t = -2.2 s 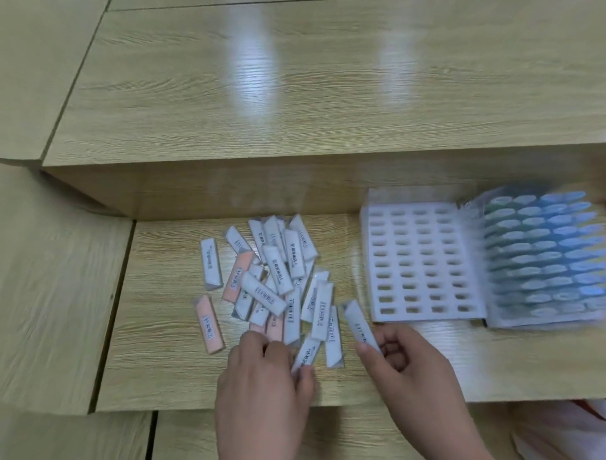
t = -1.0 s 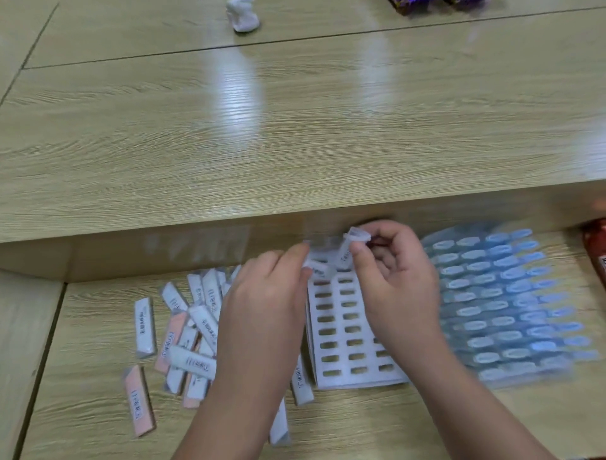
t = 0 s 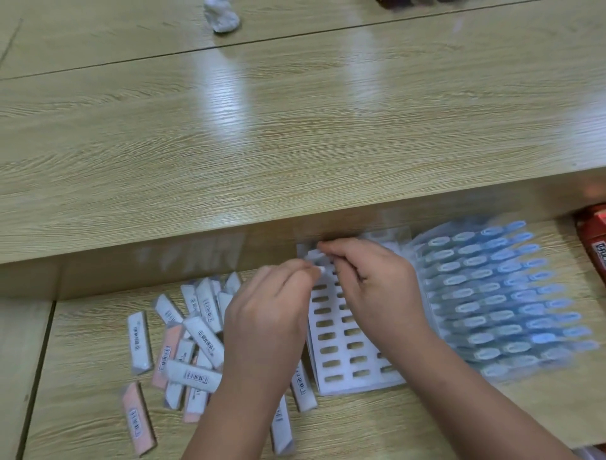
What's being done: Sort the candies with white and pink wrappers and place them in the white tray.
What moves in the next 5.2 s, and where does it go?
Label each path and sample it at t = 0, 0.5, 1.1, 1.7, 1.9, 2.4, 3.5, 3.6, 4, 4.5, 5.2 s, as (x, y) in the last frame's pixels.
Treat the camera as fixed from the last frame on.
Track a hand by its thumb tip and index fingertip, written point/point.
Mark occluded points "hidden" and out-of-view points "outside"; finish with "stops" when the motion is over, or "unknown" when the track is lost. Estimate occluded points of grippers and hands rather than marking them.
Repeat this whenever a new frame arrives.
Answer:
white wrapped candy: (302, 387) (302, 387) (295, 367) (301, 418) (349, 372) (350, 266) (328, 275) (328, 274) (320, 275) (316, 281) (316, 281)
white wrapped candy: (281, 426) (281, 426) (262, 414) (232, 431) (232, 412) (313, 288) (323, 288) (327, 290) (323, 292) (318, 293) (318, 293)
white wrapped candy: hidden hidden (226, 388) (226, 388) (226, 388) (226, 388) (226, 388) (226, 388) (226, 388) (226, 388) (241, 379)
white wrapped candy: hidden hidden (182, 459) (182, 459) (182, 459) (182, 459) (182, 459) (182, 459) (182, 459) (174, 450) (159, 436)
left hand: (301, 286)/(311, 276) (228, 373)/(225, 365) (279, 449)/(258, 433) (230, 437)/(216, 417) (227, 413)/(210, 386) (313, 292)/(316, 279) (311, 291)/(316, 276) (313, 293)/(319, 279) (316, 296)/(317, 284) (180, 440)/(168, 420) (175, 442)/(165, 443)
right hand: (340, 257)/(324, 240) (294, 408)/(279, 392) (290, 432)/(288, 407) (294, 435)/(295, 428) (348, 390)/(325, 387) (342, 279)/(343, 273) (338, 280)/(331, 284) (339, 280)/(330, 281) (337, 287)/(329, 279) (231, 448)/(228, 412) (229, 394)/(236, 386)

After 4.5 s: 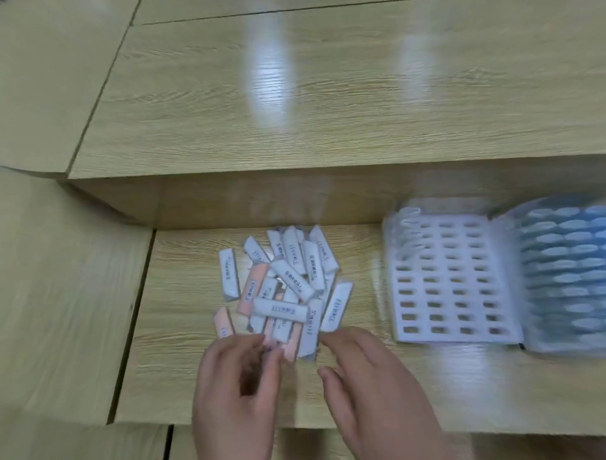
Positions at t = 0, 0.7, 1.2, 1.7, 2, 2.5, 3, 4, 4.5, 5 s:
white wrapped candy: (310, 327) (331, 314) (460, 271) (441, 262) (425, 261) (426, 255) (405, 258) (411, 262) stops
white wrapped candy: (263, 367) (262, 347) (382, 286) (418, 267) (425, 271) (419, 276) (404, 276) (412, 275) stops
white wrapped candy: (280, 310) (280, 310) (280, 310) (280, 310) (280, 310) (280, 310) (280, 310) (280, 310) (284, 306) (337, 302)
white wrapped candy: (336, 306) (336, 306) hidden hidden hidden hidden hidden (337, 301) (333, 313) (431, 325)
pink wrapped candy: (223, 323) (223, 323) (223, 323) (223, 323) (223, 323) (223, 323) (223, 323) (225, 334) stops
left hand: (280, 353)/(268, 336) (278, 353)/(265, 354) (389, 302)/(383, 288) (419, 279)/(422, 267) (423, 280)/(428, 268) (407, 285)/(409, 272) (399, 283)/(389, 273) (250, 339)/(213, 316) (279, 321)/(275, 302) (331, 320)/(335, 304)
right hand: (324, 368)/(319, 340) (320, 325)/(325, 319) (482, 295)/(461, 265) (468, 270)/(459, 255) (452, 280)/(439, 256) (438, 252)/(438, 242) (430, 271)/(408, 255) (300, 337)/(325, 286) (324, 324)/(341, 295) (427, 350)/(415, 329)

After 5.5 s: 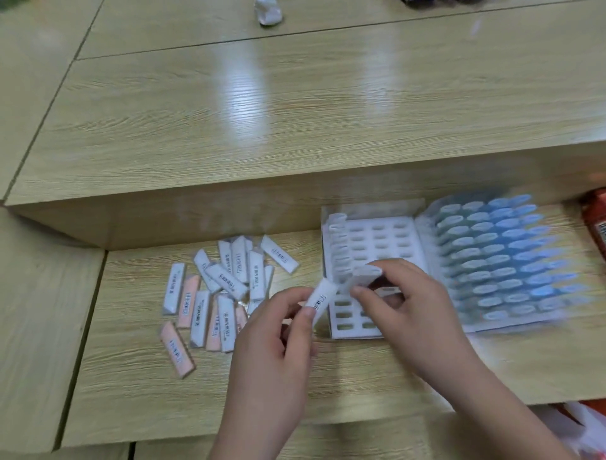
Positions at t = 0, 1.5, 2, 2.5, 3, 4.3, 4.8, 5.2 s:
white wrapped candy: (319, 301) (344, 280) stops
white wrapped candy: (360, 279) (349, 292) (345, 296) (352, 292) (348, 295) stops
white wrapped candy: (264, 285) (264, 285) (264, 285) (264, 285) (253, 296) (367, 301) (356, 307) (353, 309)
white wrapped candy: (226, 281) (226, 281) (226, 281) (226, 281) (226, 279) (342, 321) (353, 326) (357, 323)
left hand: (311, 308)/(322, 290) (350, 296)/(348, 265) (311, 308)/(304, 286) (325, 333)/(329, 300) (219, 265)/(208, 273) (349, 330)/(354, 307) (345, 327)/(351, 315) (349, 328)/(346, 320)
right hand: (353, 290)/(353, 279) (352, 300)/(354, 296) (350, 310)/(351, 304) (349, 304)/(360, 307) (239, 271)/(255, 246) (379, 304)/(375, 294) (357, 312)/(360, 301) (368, 309)/(356, 299)

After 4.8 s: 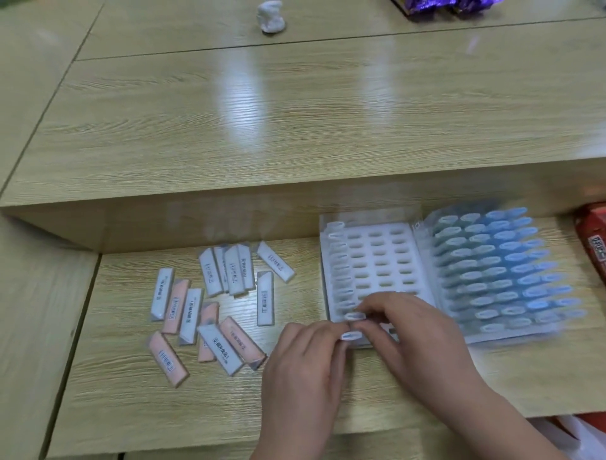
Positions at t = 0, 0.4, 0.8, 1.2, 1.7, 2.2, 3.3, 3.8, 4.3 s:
white wrapped candy: (350, 336) (356, 333) (357, 328) stops
pink wrapped candy: (242, 341) (242, 341) (242, 341) (243, 339) (251, 342) (433, 232) (410, 222) (414, 218) (424, 221)
pink wrapped candy: (207, 324) (207, 324) (207, 324) (204, 319) (200, 315) (371, 215) (399, 223) (410, 225) (406, 227)
left hand: (343, 337)/(349, 325) (347, 338)/(344, 330) (302, 348)/(303, 330) (203, 329)/(190, 322) (208, 313)/(212, 322) (379, 219)/(390, 226) (396, 223)/(401, 221) (409, 221)/(408, 229) (395, 236)/(400, 234)
right hand: (355, 322)/(359, 311) (366, 319)/(355, 309) (349, 337)/(335, 324) (238, 367)/(254, 337) (243, 346)/(249, 341) (458, 228)/(441, 219) (421, 223)/(411, 212) (417, 222)/(420, 217) (419, 229)/(411, 214)

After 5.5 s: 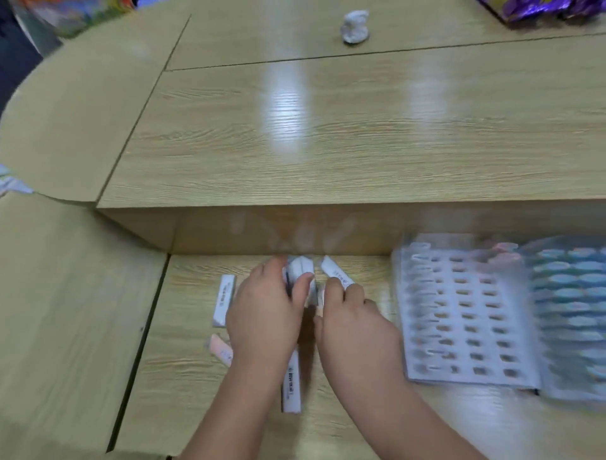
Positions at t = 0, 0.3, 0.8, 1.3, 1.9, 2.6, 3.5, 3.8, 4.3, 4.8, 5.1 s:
white wrapped candy: (321, 299) (322, 300) (523, 331) (470, 242) (457, 247) (454, 252) (447, 248) stops
white wrapped candy: (295, 273) (295, 271) (382, 291) (446, 255) (452, 255) (451, 261) stops
white wrapped candy: (336, 272) (336, 272) (336, 272) (336, 272) (336, 272) (336, 272) (323, 262) (319, 275) (504, 279) (468, 268) (469, 267)
white wrapped candy: (275, 280) (275, 280) (275, 280) (275, 280) (275, 280) (275, 280) (271, 266) (270, 266) (442, 279) (443, 282) (453, 280)
left hand: (306, 269)/(288, 264) (297, 276)/(293, 258) (391, 286)/(392, 271) (456, 257)/(469, 251) (449, 260)/(455, 249) (435, 268)/(441, 269) (271, 263)/(259, 268) (270, 263)/(265, 258) (447, 288)/(449, 274) (450, 286)/(466, 277) (453, 288)/(463, 277)
right hand: (322, 319)/(327, 303) (334, 316)/(325, 291) (516, 318)/(514, 289) (476, 242)/(472, 230) (465, 249)/(464, 248) (469, 259)/(451, 249) (345, 275)/(335, 265) (322, 268)/(325, 264) (512, 276)/(522, 271) (479, 268)/(476, 260) (483, 268)/(481, 260)

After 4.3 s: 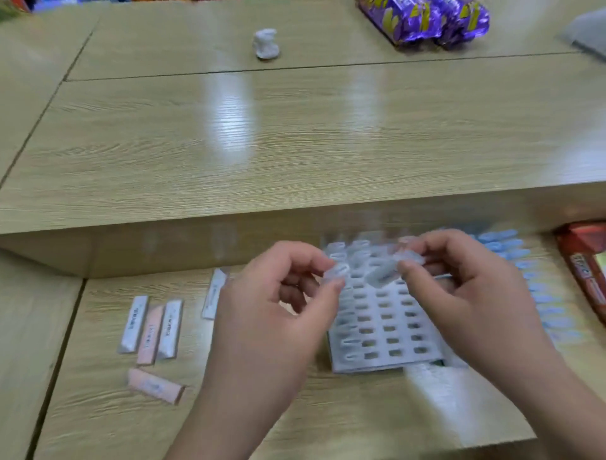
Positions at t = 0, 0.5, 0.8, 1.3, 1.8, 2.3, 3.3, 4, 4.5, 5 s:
white wrapped candy: (393, 268) (377, 261) (379, 260) (371, 262) (364, 268) stops
white wrapped candy: (336, 274) (357, 276) (367, 273) (374, 273) (367, 275) stops
white wrapped candy: (232, 294) (232, 294) (232, 294) (232, 294) (232, 294) (232, 294) (247, 315) (396, 272) (383, 280) (371, 284)
white wrapped candy: (214, 293) (214, 293) (214, 293) (214, 293) (214, 293) (214, 293) (206, 298) (377, 288) (368, 291) hidden
left hand: (338, 282)/(336, 269) (360, 279)/(370, 269) (364, 281)/(371, 270) (363, 283)/(364, 271) (360, 284)/(364, 281) (266, 314)/(270, 295) (212, 289)/(215, 279) (382, 295)/(383, 281) (370, 298)/(376, 287) (361, 328)/(369, 322)
right hand: (398, 265)/(404, 260) (383, 261)/(381, 253) (388, 260)/(386, 253) (388, 263)/(380, 246) (387, 287)/(369, 267) (322, 300)/(307, 285) (254, 315)/(258, 295) (393, 270)/(398, 258) (384, 280)/(391, 276) (381, 293)/(373, 279)

